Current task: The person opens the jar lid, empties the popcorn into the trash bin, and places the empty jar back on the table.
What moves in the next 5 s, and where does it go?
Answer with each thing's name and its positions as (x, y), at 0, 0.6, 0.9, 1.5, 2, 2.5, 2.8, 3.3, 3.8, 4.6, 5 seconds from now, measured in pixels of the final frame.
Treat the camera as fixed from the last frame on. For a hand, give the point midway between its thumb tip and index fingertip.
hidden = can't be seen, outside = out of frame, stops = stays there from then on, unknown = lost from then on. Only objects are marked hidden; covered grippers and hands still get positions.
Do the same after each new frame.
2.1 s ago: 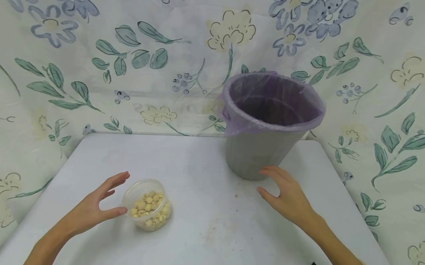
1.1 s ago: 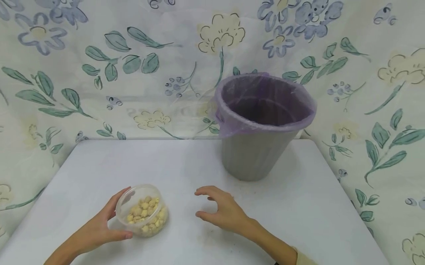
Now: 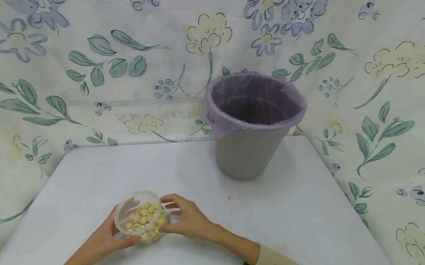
clear plastic jar: (142, 219) (153, 213) (159, 205) (176, 194) (193, 179) (200, 168) (198, 171) (198, 184) (202, 182) (197, 171) (194, 180)
clear round jar lid: (138, 211) (150, 203) (157, 195) (174, 184) (192, 168) (202, 160) (198, 165) (198, 174) (203, 175) (198, 165) (195, 172)
yellow popcorn: (146, 222) (156, 216) (163, 209) (178, 198) (193, 183) (200, 172) (201, 175) (199, 187) (201, 186) (197, 174) (195, 184)
left hand: (127, 214) (139, 206) (145, 201) (166, 189) (182, 174) (188, 169) (187, 172) (189, 181) (192, 179) (186, 172) (184, 181)
right hand: (150, 213) (158, 205) (164, 199) (181, 188) (199, 172) (194, 162) (190, 166) (189, 173) (201, 170) (188, 165) (186, 170)

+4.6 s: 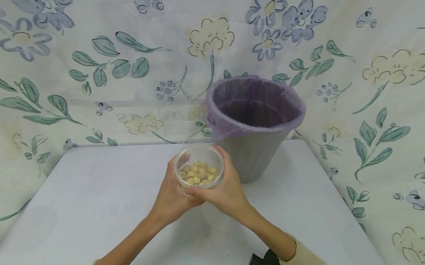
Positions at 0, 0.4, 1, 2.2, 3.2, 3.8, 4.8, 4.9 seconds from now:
clear plastic jar: (199, 172) (196, 181) (191, 184) (192, 186) (191, 180) (192, 195) (193, 182) (193, 184)
clear round jar lid: (199, 166) (197, 173) (191, 175) (193, 178) (192, 174) (193, 187) (194, 175) (194, 176)
yellow popcorn: (198, 175) (196, 185) (193, 188) (194, 191) (190, 184) (192, 201) (192, 187) (192, 189)
left hand: (186, 173) (185, 182) (181, 183) (183, 187) (180, 181) (181, 195) (182, 184) (182, 187)
right hand: (190, 166) (188, 170) (194, 171) (188, 175) (188, 177) (192, 184) (190, 176) (190, 177)

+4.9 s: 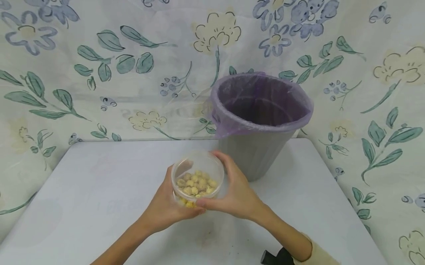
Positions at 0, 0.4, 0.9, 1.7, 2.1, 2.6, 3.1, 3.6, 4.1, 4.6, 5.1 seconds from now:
clear plastic jar: (197, 182) (199, 190) (196, 177) (197, 187) (196, 183) (197, 176) (197, 181) (197, 188) (195, 189) (190, 185) (185, 184)
clear round jar lid: (198, 174) (200, 182) (197, 171) (199, 179) (198, 176) (199, 170) (199, 174) (200, 179) (208, 173) (235, 171) (269, 179)
yellow popcorn: (196, 187) (199, 195) (196, 182) (198, 193) (197, 189) (197, 180) (197, 186) (198, 194) (197, 192) (190, 189) (185, 188)
left hand: (186, 184) (187, 190) (186, 180) (186, 188) (186, 185) (186, 178) (187, 183) (187, 188) (186, 185) (180, 184) (174, 183)
right hand: (194, 175) (196, 176) (196, 173) (193, 176) (198, 172) (192, 172) (194, 173) (194, 175) (202, 170) (226, 170) (260, 179)

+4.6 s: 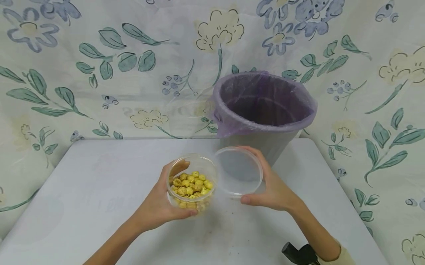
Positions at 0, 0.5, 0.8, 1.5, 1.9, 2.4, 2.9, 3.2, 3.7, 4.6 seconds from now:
clear plastic jar: (191, 185) (186, 184) (184, 183) (183, 182) (180, 182) (180, 183) (178, 180) (178, 180) (175, 177) (174, 167)
clear round jar lid: (237, 172) (271, 180) (290, 183) (312, 197) (318, 203) (321, 209) (322, 212) stops
yellow popcorn: (191, 188) (186, 187) (184, 187) (183, 186) (180, 187) (180, 186) (178, 185) (178, 184) (176, 181) (176, 171)
left hand: (181, 183) (175, 182) (173, 182) (172, 182) (170, 182) (169, 182) (167, 180) (167, 179) (166, 176) (164, 166)
right hand: (228, 170) (262, 180) (280, 181) (304, 190) (310, 198) (313, 205) (314, 211) (314, 213) (313, 185) (304, 111)

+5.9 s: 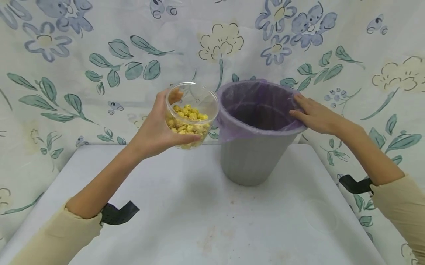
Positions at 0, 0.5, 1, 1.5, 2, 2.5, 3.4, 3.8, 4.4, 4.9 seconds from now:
clear plastic jar: (191, 116) (206, 91) (222, 77) (229, 76) (229, 77) (236, 81) (243, 84) (244, 87) (245, 87) (236, 79)
yellow popcorn: (189, 124) (198, 101) (215, 87) (228, 88) (236, 88) (241, 95) (243, 106) (243, 108) hidden hidden
left hand: (179, 114) (192, 96) (210, 78) (223, 77) (224, 81) (230, 81) (233, 88) (236, 93) (239, 93) (227, 81)

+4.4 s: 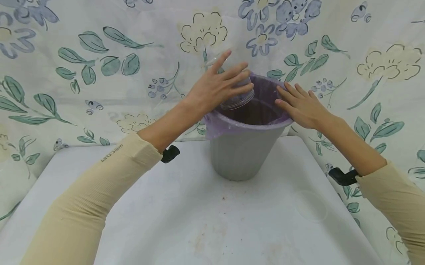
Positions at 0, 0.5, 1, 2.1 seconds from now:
clear plastic jar: (230, 81) (219, 73) (186, 69) (128, 194)
left hand: (223, 87) (210, 75) (172, 74) (116, 188)

